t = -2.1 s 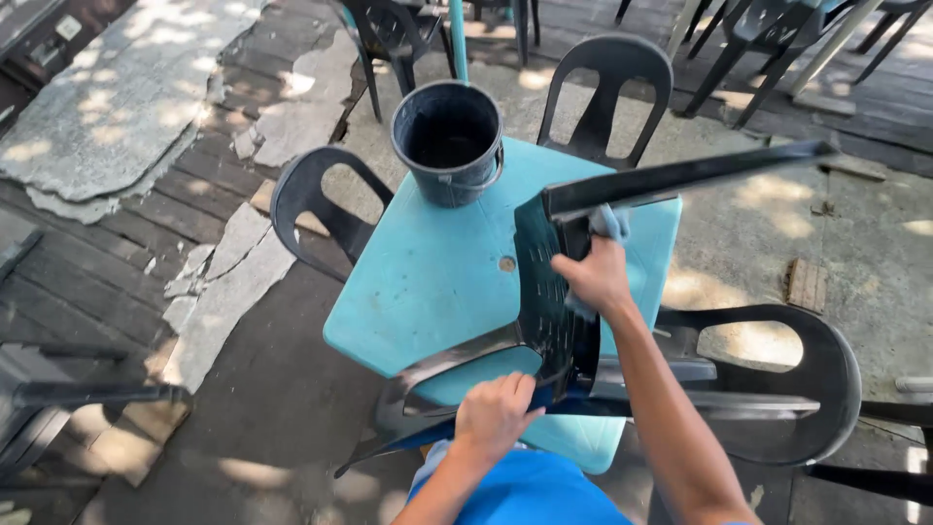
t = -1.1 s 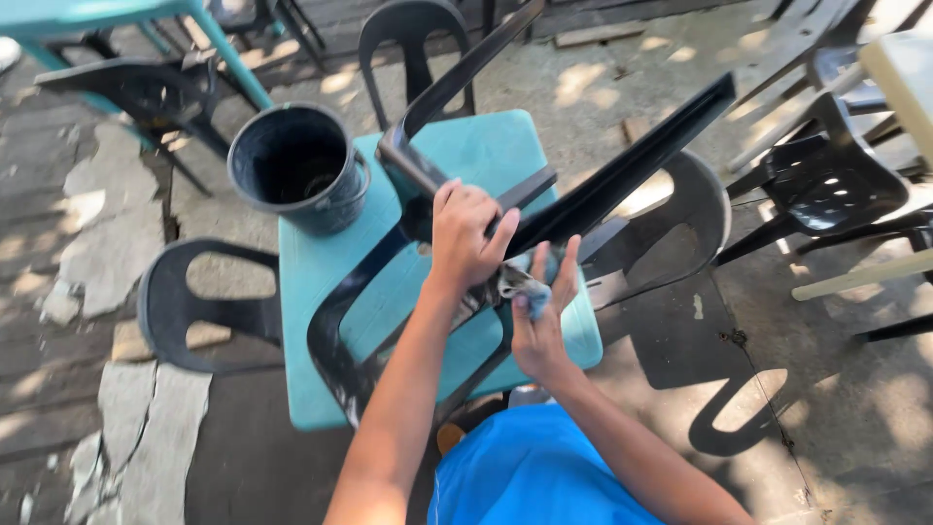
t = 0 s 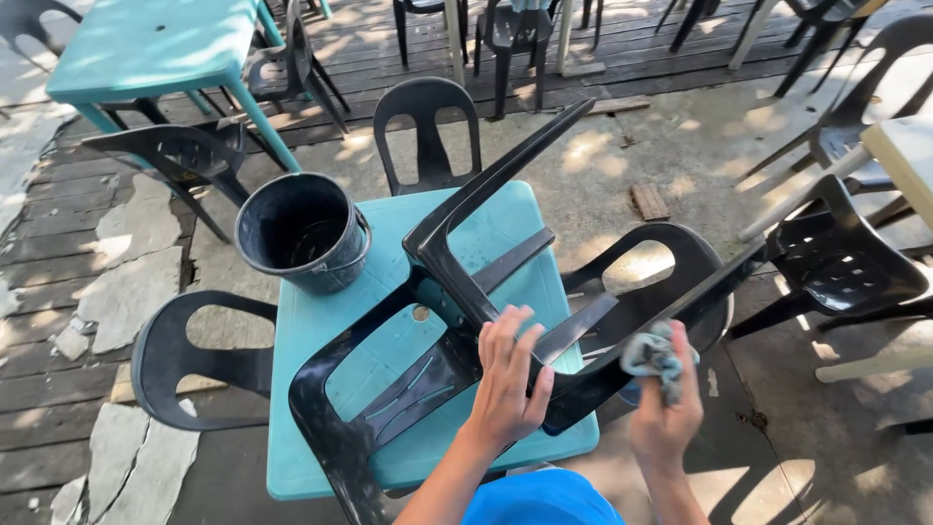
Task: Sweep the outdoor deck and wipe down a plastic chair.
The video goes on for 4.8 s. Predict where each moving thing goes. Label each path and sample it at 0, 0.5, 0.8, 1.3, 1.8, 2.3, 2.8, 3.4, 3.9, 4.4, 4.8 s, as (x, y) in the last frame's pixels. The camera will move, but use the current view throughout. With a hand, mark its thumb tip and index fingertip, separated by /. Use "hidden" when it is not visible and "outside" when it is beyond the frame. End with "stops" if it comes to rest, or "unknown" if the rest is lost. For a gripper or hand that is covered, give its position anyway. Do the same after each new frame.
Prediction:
black plastic chair: (474, 335) (470, 358) (465, 361) (419, 353) (374, 306) (386, 274) (305, 321) (359, 283) (399, 251) (404, 260) (387, 231)
blue-grey striped cloth: (656, 357) (461, 290) (460, 285) (554, 301) (558, 368) (497, 418) (440, 451) (448, 325) (359, 296) (437, 290) (346, 311)
left hand: (552, 371)/(539, 337) (557, 379)/(521, 365) (527, 378)/(536, 399) (444, 423)/(461, 410) (346, 384)/(339, 389) (316, 310)/(311, 317) (449, 497)/(436, 460) (353, 351)/(288, 345) (322, 345)/(308, 358) (320, 350)/(333, 361) (333, 345)/(336, 365)
right hand: (645, 368)/(671, 324) (454, 307)/(469, 278) (453, 303)/(461, 294) (542, 299)/(549, 280) (543, 365)/(551, 352) (496, 395)/(492, 427) (406, 415)/(417, 460) (408, 321)/(436, 255) (330, 342)/(303, 274) (402, 310)/(379, 266) (308, 335)/(288, 285)

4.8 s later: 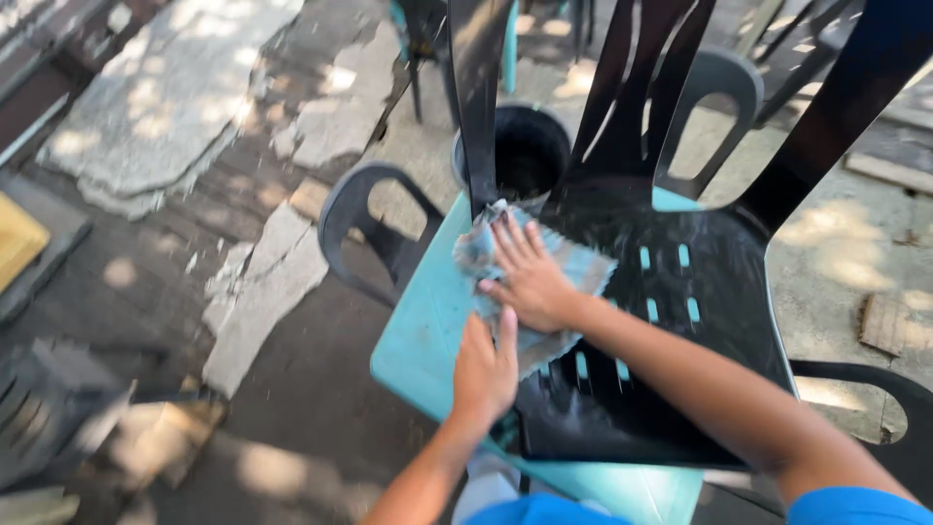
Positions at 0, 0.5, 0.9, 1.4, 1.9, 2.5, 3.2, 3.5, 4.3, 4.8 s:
black plastic chair: (634, 248) (599, 230) (624, 227) (607, 225) (594, 245) (602, 253) (618, 269) (665, 299) (677, 323) (635, 322)
blue-grey striped cloth: (528, 284) outside (585, 164) outside (757, 162) (653, 386) (728, 379) (736, 465) (680, 360) (770, 399)
left hand: (508, 318)/(494, 330) (538, 363)/(480, 313) (563, 373)/(493, 322) (571, 293)/(535, 223) (576, 292)/(544, 227) (582, 273)/(557, 227) (571, 274)/(566, 261) (611, 344)/(600, 304) (680, 480)/(653, 383) (586, 444)/(512, 385)
right hand: (483, 286)/(491, 230) outside (571, 165)/(613, 131) outside (742, 197)/(759, 153) (650, 426)/(655, 390) (704, 397)/(725, 384) (734, 481)/(698, 483) (707, 345)/(714, 317) (770, 415)/(748, 402)

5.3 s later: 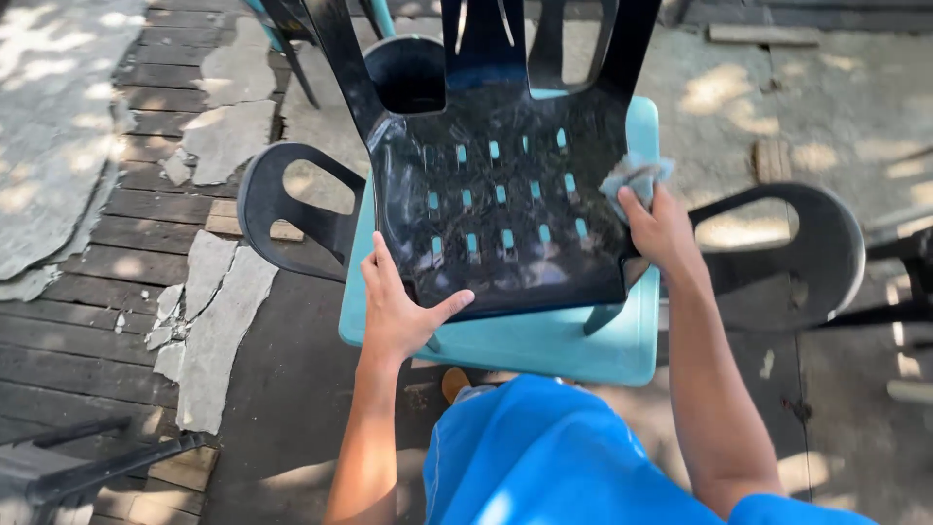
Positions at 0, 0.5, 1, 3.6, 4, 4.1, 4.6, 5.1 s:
black plastic chair: (496, 160) (485, 162) (475, 179) outside outside outside outside (491, 507)
blue-grey striped cloth: (636, 181) (408, 296) (616, 306) hidden outside outside outside outside
left hand: (472, 300)/(374, 235) (425, 305)/(353, 248) (430, 333)/(359, 241) unknown
right hand: (617, 198)/(632, 205) (409, 339)/(377, 294) (596, 310)/(615, 291) outside outside outside outside outside

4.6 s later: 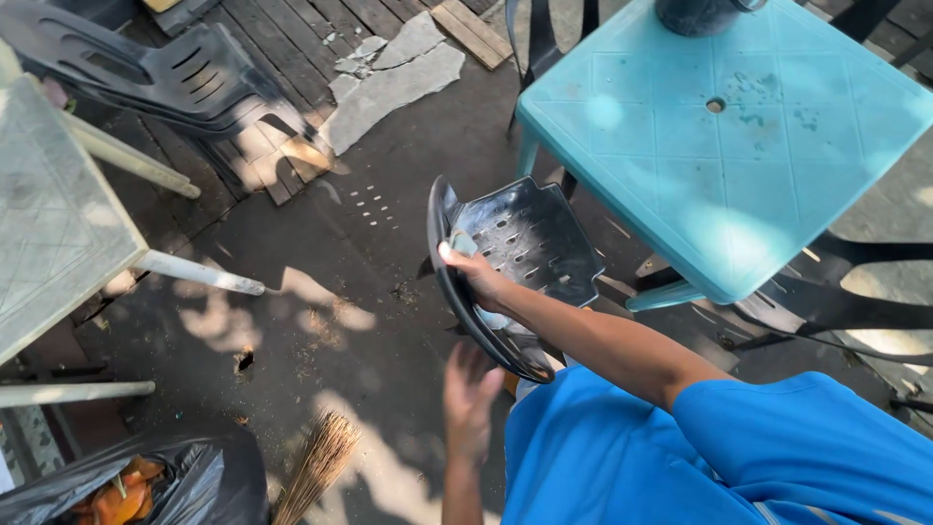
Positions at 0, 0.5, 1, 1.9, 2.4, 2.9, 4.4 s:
black plastic chair: (510, 270) (557, 236) (557, 233) (564, 240) (588, 247) stops
blue-grey striped cloth: (464, 248) (503, 235) (511, 235) (787, 343) outside outside outside
black plastic chair with slotted seat: (816, 299) (816, 299) (816, 299) (816, 299) (816, 299) (816, 299) outside
left hand: (493, 377)/(468, 340) (552, 315)/(546, 307) (542, 307)/(535, 299) (529, 284)/(540, 299) (790, 303)/(776, 298) outside outside
right hand: (443, 250)/(439, 265) (483, 244)/(484, 259) (501, 243)/(503, 258) (788, 348)/(783, 341) outside outside outside

